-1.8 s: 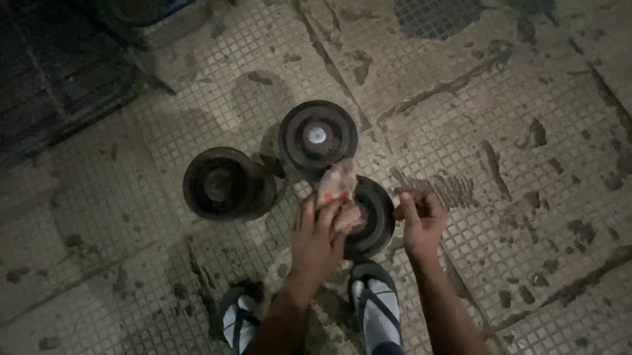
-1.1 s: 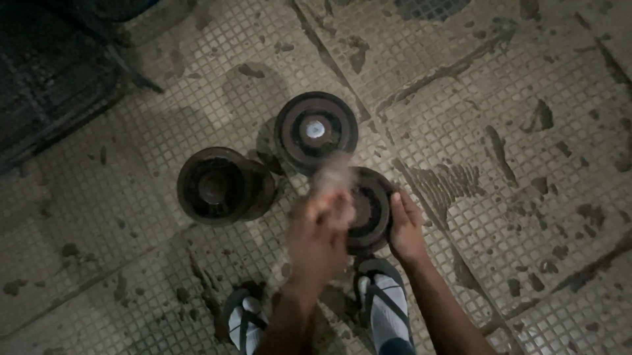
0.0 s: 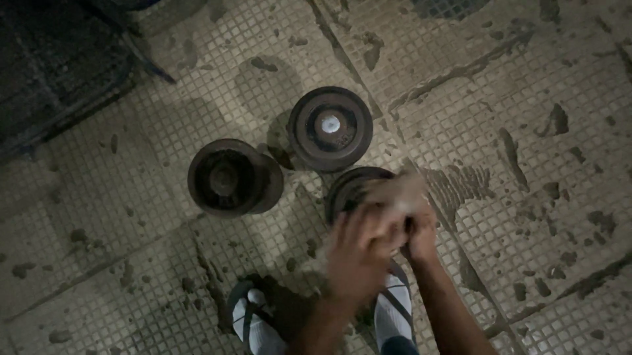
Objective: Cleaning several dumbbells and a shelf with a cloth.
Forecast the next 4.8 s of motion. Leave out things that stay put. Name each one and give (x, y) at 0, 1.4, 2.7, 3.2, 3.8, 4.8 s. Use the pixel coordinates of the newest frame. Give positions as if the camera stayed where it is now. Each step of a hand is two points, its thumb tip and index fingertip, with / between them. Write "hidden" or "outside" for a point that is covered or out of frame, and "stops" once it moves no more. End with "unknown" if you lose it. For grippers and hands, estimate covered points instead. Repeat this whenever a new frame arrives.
beige cloth with red spots: (397, 202) (322, 194) (421, 187) (418, 168) (349, 177) (369, 179)
black dumbbell with chrome handle: (361, 205) (376, 207) (377, 218) (403, 223) (386, 213) (387, 212)
left hand: (385, 245)/(387, 228) (345, 213)/(333, 187) (414, 207)/(412, 194) (419, 203)/(417, 181) (371, 209)/(362, 186) (370, 213)/(371, 186)
right hand: (405, 209)/(398, 207) (421, 193)/(397, 190) (414, 211)/(401, 191) (442, 212)/(421, 201) (428, 204)/(407, 191) (427, 203)/(405, 199)

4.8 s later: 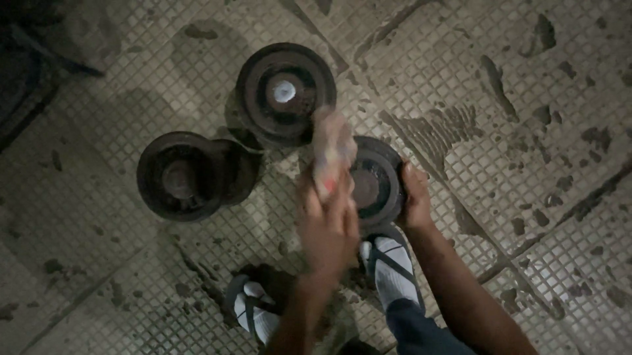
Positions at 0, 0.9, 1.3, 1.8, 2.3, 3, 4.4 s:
beige cloth with red spots: (333, 156) (403, 153) (370, 179) (361, 167) (376, 162) (371, 155) (426, 182)
black dumbbell with chrome handle: (363, 186) (343, 180) (337, 194) (339, 200) (336, 200) (330, 196) (361, 202)
left hand: (343, 195)/(336, 164) (377, 176)/(371, 135) (348, 170)/(326, 153) (313, 180)/(311, 204) (310, 177)/(306, 203) (305, 179)/(298, 188) (356, 185)/(338, 174)
right hand: (408, 164)/(383, 164) (399, 164)/(389, 154) (366, 194)/(374, 200) (367, 160)/(382, 177) (371, 164)/(390, 166) (371, 155)/(387, 161) (428, 196)/(431, 207)

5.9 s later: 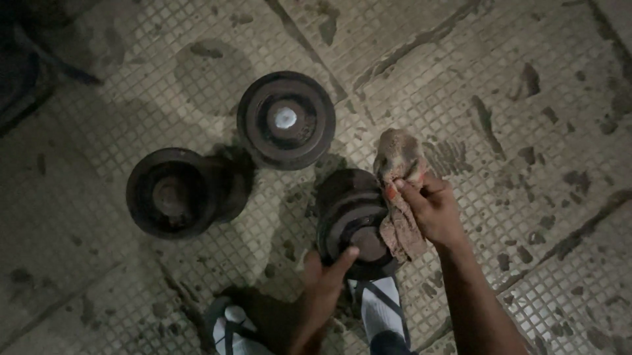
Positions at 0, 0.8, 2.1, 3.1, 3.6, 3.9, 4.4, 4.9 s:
beige cloth with red spots: (400, 190) (405, 195) (431, 209) (386, 219) (391, 218) (391, 222) (382, 200) (384, 198)
black dumbbell with chrome handle: (357, 227) (353, 222) (382, 177) (376, 191) (383, 181) (382, 182) (370, 175) (375, 184)
left hand: (350, 244)/(325, 245) (347, 196)/(339, 189) (400, 165)/(362, 171) (351, 198)/(338, 210) (401, 187)/(377, 178) (401, 174)/(390, 180) (381, 183)/(361, 162) (371, 212)/(333, 190)
right hand: (398, 180)/(393, 187) (410, 181)/(415, 207) (425, 196)/(424, 183) (389, 197)/(384, 185) (395, 198)/(391, 187) (387, 212)/(390, 200) (383, 162)/(365, 163) (384, 168)/(371, 168)

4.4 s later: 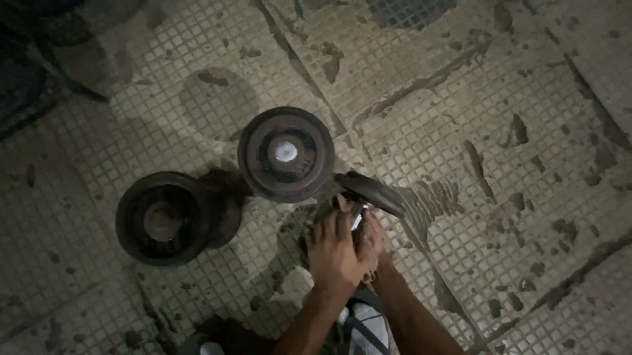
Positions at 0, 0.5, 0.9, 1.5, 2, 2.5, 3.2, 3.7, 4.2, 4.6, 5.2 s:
beige cloth with red spots: (368, 245) (370, 244) (375, 251) (401, 217) (379, 227) (396, 226) (427, 223) (380, 204) (381, 273) (361, 194) (371, 206)
black dumbbell with chrome handle: (357, 221) (362, 230) (376, 233) (418, 199) (403, 197) (398, 199) (386, 239) (377, 249) (374, 252) (372, 255) (361, 257)
left hand: (368, 233)/(349, 210) (357, 259)/(322, 234) (360, 268)/(338, 259) (375, 215)/(371, 204) (359, 225)/(346, 203) (403, 180)/(368, 156) (371, 222)/(350, 197) (352, 231)/(350, 207) (361, 249)/(350, 212) (357, 242)/(338, 212) (344, 241)/(330, 216)
right hand: (371, 207)/(354, 206) (371, 215)/(359, 213) (379, 230)/(377, 239) (421, 189)/(423, 199) (402, 198)/(396, 195) (381, 210)/(379, 191) (416, 241)/(408, 227) (372, 211)/(383, 177) (385, 288)/(397, 244) (365, 205)/(372, 188) (360, 220)/(367, 215)

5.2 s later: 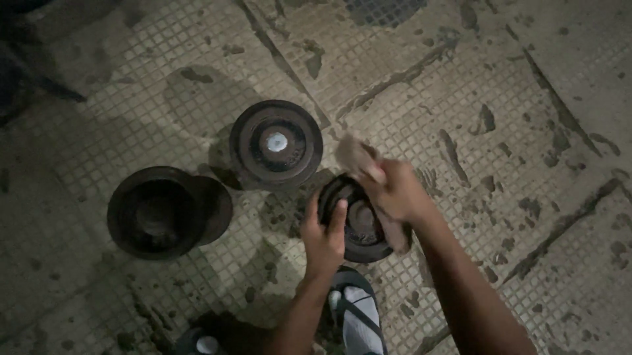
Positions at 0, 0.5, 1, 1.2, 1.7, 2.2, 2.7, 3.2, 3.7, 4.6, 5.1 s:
beige cloth with red spots: (363, 170) (382, 239) (367, 151) (351, 150) (399, 208) (374, 150) (401, 166) (421, 182) (436, 225) (318, 204) (305, 144)
black dumbbell with chrome handle: (357, 218) (379, 213) (371, 210) (368, 207) (360, 196) (373, 205) (378, 204) (381, 205) (376, 202) (398, 227) (398, 227)
left hand: (341, 202)/(324, 184) (370, 191)/(355, 165) (361, 186)/(340, 164) (355, 182)/(341, 162) (347, 176)/(326, 158) (359, 184)/(336, 173) (363, 189)/(351, 176) (357, 197)/(347, 179) (370, 212)/(353, 178) (290, 198)/(288, 196) (316, 162)/(286, 116)
right hand: (354, 183)/(360, 180) (379, 247)/(391, 217) (369, 163)/(370, 160) (348, 156)/(361, 166) (394, 231)/(398, 243) (381, 160)/(398, 165) (401, 184)/(403, 187) (431, 214)/(434, 223) (448, 228)/(447, 238) (377, 174)/(316, 182) (355, 170)/(342, 142)

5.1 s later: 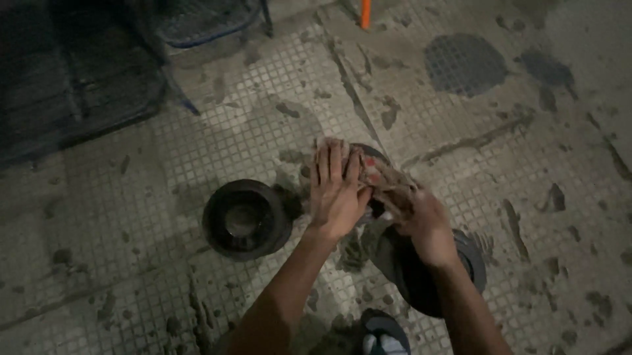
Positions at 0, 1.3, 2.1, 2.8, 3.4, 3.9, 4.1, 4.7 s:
beige cloth with red spots: (367, 173) (368, 178) (349, 163) (385, 173) (381, 160) (390, 158) (370, 142) (361, 157)
left hand: (371, 190)/(356, 150) (361, 178)/(357, 151) (338, 167)/(334, 158) (379, 196)/(363, 158) (366, 177)/(353, 141) (374, 167)/(367, 141) (365, 147)/(358, 126) (373, 178)/(385, 154)
right hand: (406, 194)/(396, 177) (390, 183)/(384, 173) (374, 194)/(375, 191) (387, 185)/(380, 185) (378, 188)/(375, 190) (375, 185)/(368, 189) (374, 186)/(369, 187) (368, 177)/(364, 175)

